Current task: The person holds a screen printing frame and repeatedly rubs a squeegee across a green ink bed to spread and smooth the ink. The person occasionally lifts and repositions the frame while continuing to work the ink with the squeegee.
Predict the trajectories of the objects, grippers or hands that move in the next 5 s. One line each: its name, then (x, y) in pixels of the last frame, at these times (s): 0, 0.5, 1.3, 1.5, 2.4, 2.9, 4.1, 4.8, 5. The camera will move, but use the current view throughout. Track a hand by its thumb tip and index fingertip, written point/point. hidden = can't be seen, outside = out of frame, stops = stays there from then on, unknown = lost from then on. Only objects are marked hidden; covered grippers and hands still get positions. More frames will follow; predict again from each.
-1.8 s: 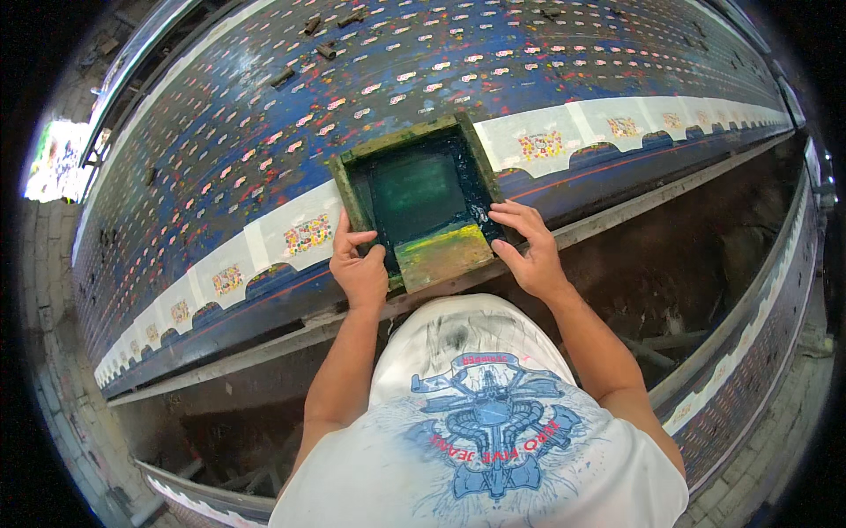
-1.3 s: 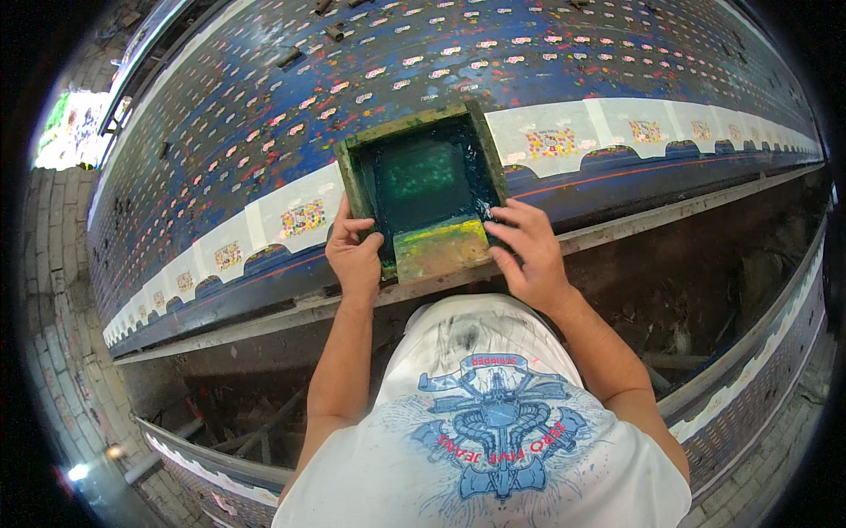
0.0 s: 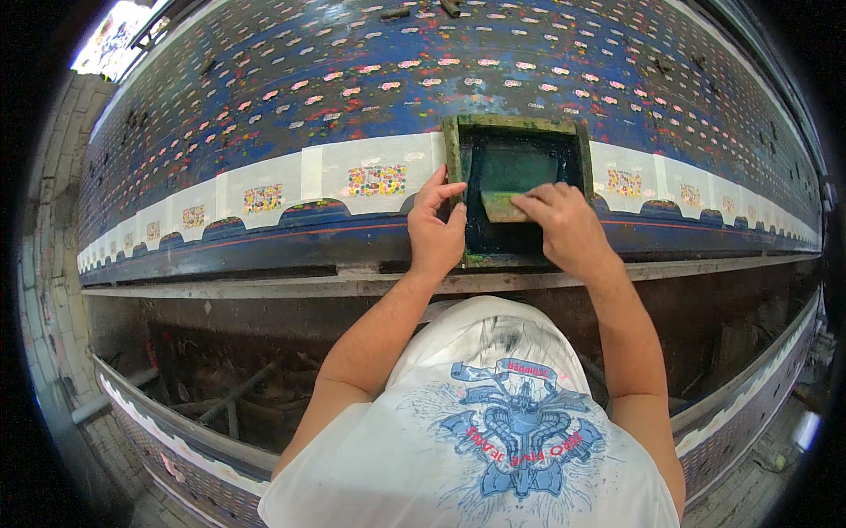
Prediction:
square wooden screen printing frame: (518, 191) (514, 193) (620, 197) (621, 195) (612, 197) (608, 197) (607, 198) (623, 197) (631, 195)
ink-stained wooden squeegee: (513, 207) (514, 251) (621, 250) (622, 249) (633, 204) (619, 214) (620, 183) (631, 250) (630, 249)
left hand: (461, 207)/(462, 186) (455, 217)/(462, 187) (564, 217)/(571, 196) (563, 219)/(568, 196) (563, 201)/(565, 181) (559, 199)/(541, 167) (560, 202)/(538, 164) (566, 213)/(571, 181) (578, 213)/(585, 186)
right hand: (547, 218)/(520, 199) (528, 275)/(532, 244) (658, 260)/(664, 238) (661, 261)/(667, 241) (649, 209)/(636, 195) (631, 213)/(615, 201) (638, 194)/(622, 179) (646, 258)/(653, 233) (666, 248)/(673, 228)

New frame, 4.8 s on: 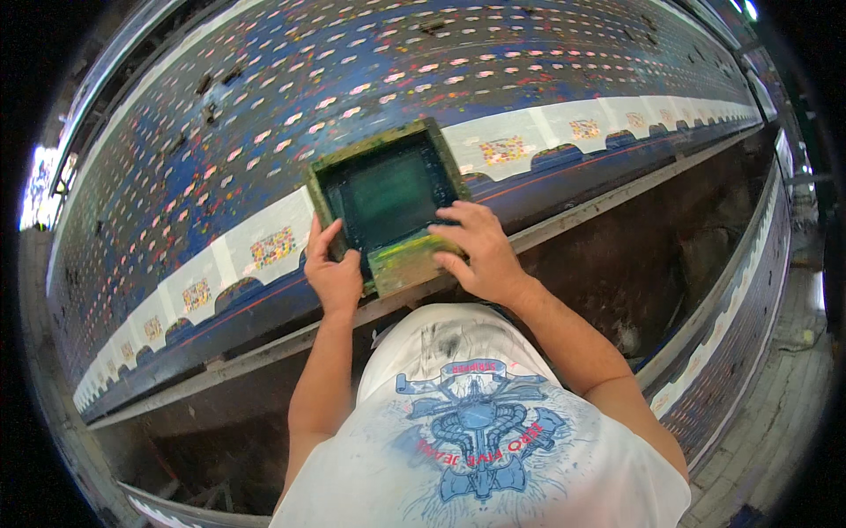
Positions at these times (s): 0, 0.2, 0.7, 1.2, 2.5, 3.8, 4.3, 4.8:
square wooden screen printing frame: (391, 207) (401, 200) (501, 165) (505, 166) (503, 163) (570, 143) (584, 141) (571, 144)
ink-stained wooden squeegee: (411, 263) (426, 256) (522, 214) (522, 214) (492, 121) (586, 184) (598, 181) (609, 178)
left hand: (348, 251)/(337, 220) (354, 247)/(348, 218) (452, 205)/(447, 181) (451, 209)/(444, 185) (467, 199)/(467, 183) (532, 172)/(533, 153) (546, 171)/(546, 152) (546, 171)/(546, 154)
right hand: (441, 260)/(435, 230) (476, 233)/(475, 206) (562, 209)/(561, 182) (565, 217)/(564, 195) (515, 121)/(494, 115) (617, 172)/(614, 156) (630, 176)/(627, 159) (621, 196)/(617, 178)

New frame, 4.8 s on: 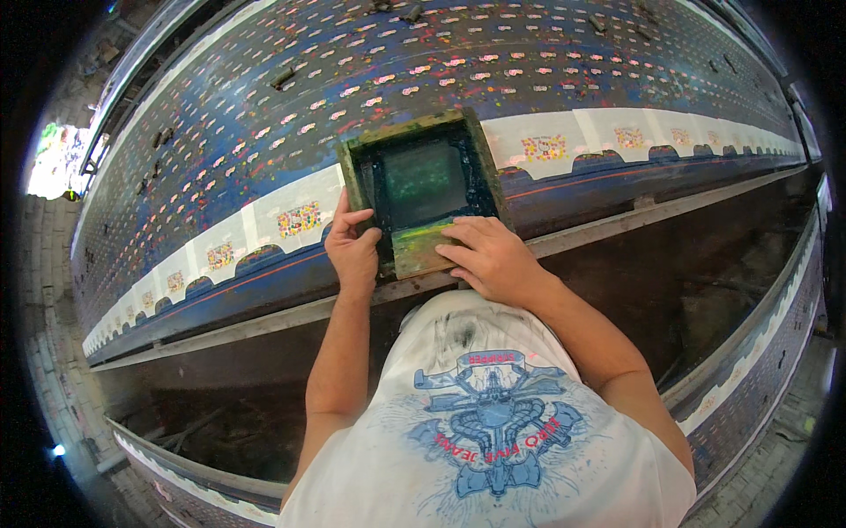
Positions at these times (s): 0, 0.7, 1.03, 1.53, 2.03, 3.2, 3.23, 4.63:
square wooden screen printing frame: (423, 193) (429, 193) (428, 197) (425, 193) (427, 192) (550, 165) (550, 167) (541, 167)
ink-stained wooden squeegee: (435, 248) (421, 181) (410, 146) (428, 225) (445, 251) (565, 215) (576, 214) (537, 143)
left hand: (376, 231)/(370, 212) (386, 225)/(386, 216) (385, 226)/(384, 220) (385, 228)/(385, 219) (379, 230)/(379, 216) (494, 199)/(495, 186) (494, 200)/(494, 187) (492, 184)/(497, 179)
right hand: (458, 272)/(444, 249) (453, 178)/(434, 175) (437, 145)/(417, 140) (460, 227)/(433, 216) (483, 254)/(480, 220) (607, 221)/(608, 196) (604, 225)/(605, 200) (566, 146)/(543, 138)

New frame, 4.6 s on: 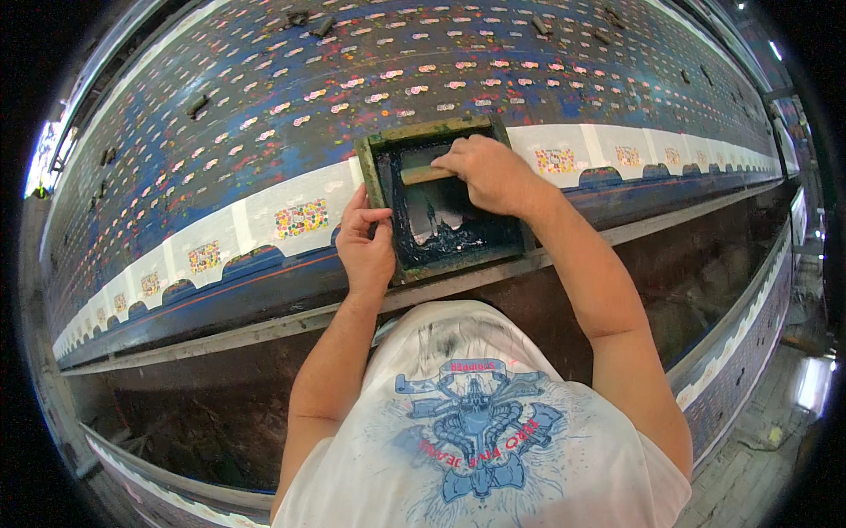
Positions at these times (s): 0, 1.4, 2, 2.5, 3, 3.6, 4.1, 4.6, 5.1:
square wooden screen printing frame: (440, 198) (551, 174) (555, 175) (546, 175) (541, 176) (544, 178) (551, 176) (587, 171) (626, 169)
ink-stained wooden squeegee: (434, 173) (566, 227) (568, 226) (574, 225) (560, 184) (550, 168) (567, 228) (597, 220) (633, 210)
left hand: (385, 218)/(388, 214) (500, 205)/(505, 188) (504, 206)/(506, 191) (504, 205)/(508, 193) (490, 191)/(492, 177) (496, 192)/(497, 178) (510, 201)/(509, 175) (544, 196)/(549, 175) (588, 190)/(590, 172)
right hand: (468, 175)/(441, 166) (602, 224)/(605, 201) (608, 224)/(609, 202) (588, 245)/(587, 224) (585, 183)/(569, 176) (576, 175)/(556, 164) (582, 245)/(572, 221) (631, 213)/(630, 193) (662, 211)/(663, 192)

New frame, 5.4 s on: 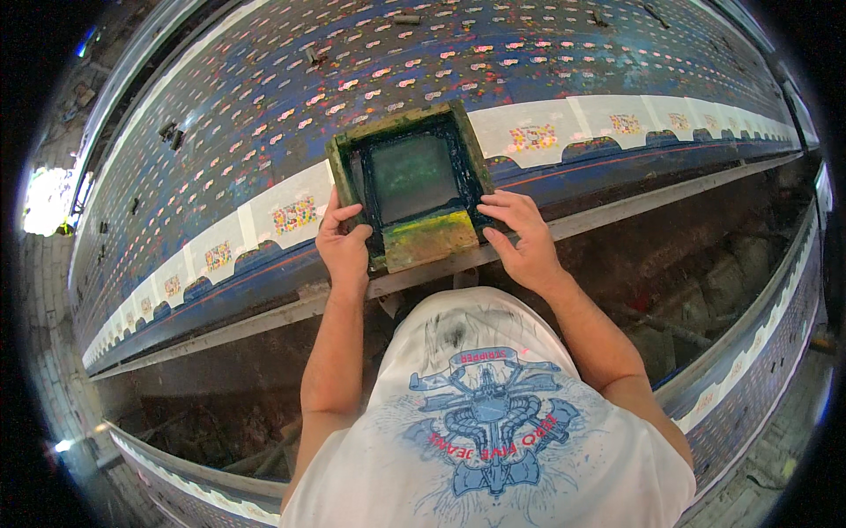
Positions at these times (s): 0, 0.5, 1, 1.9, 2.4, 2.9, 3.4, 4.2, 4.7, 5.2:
square wooden screen printing frame: (411, 186) (411, 185) (417, 185) (416, 187) (426, 178) (532, 153) (539, 152) (531, 153) (539, 152) (538, 155)
ink-stained wooden squeegee: (430, 240) (420, 240) (404, 149) (421, 237) (451, 236) (550, 204) (555, 201) (543, 157) (532, 133) (556, 199)
left hand: (365, 227)/(359, 208) (365, 227)/(360, 210) (374, 225)/(371, 215) (373, 226)/(373, 216) (381, 217)/(380, 208) (479, 187)/(480, 177) (483, 191)/(481, 178) (486, 188)/(486, 178) (496, 189)/(500, 181) (496, 188)/(501, 179)
right hand: (488, 233)/(482, 209) (444, 250)/(430, 237) (436, 149)/(417, 146) (454, 246)/(428, 229) (504, 219)/(504, 192) (593, 201)/(594, 175) (602, 204)/(602, 179) (567, 157)/(551, 151) (562, 135)/(537, 126) (576, 212)/(559, 194)

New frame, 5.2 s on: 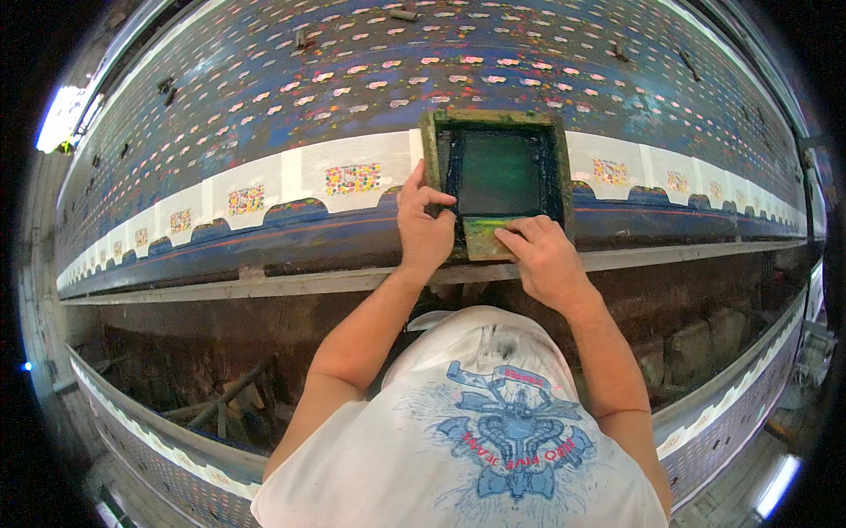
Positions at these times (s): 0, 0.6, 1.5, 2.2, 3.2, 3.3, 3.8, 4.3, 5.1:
square wooden screen printing frame: (497, 186) (554, 180) (607, 187) (594, 184) (599, 188) (601, 185) (608, 185) (663, 188) (657, 189)
ink-stained wooden squeegee: (500, 239) (557, 239) (609, 236) (610, 233) (606, 200) (608, 218) (617, 239) (667, 234) (691, 236)
left hand: (445, 211)/(450, 204) (494, 200)/(498, 198) (550, 206)/(552, 199) (552, 205)/(553, 202) (552, 193)/(553, 176) (554, 193)/(554, 172) (556, 207)/(562, 185) (624, 205)/(630, 191) (634, 208)/(637, 193)
right hand: (519, 256)/(504, 234) (603, 240)/(607, 217) (647, 245)/(653, 224) (619, 247)/(614, 233) (627, 213)/(611, 196) (627, 229)/(612, 212) (630, 251)/(635, 224) (691, 234)/(696, 216) (697, 247)/(703, 230)

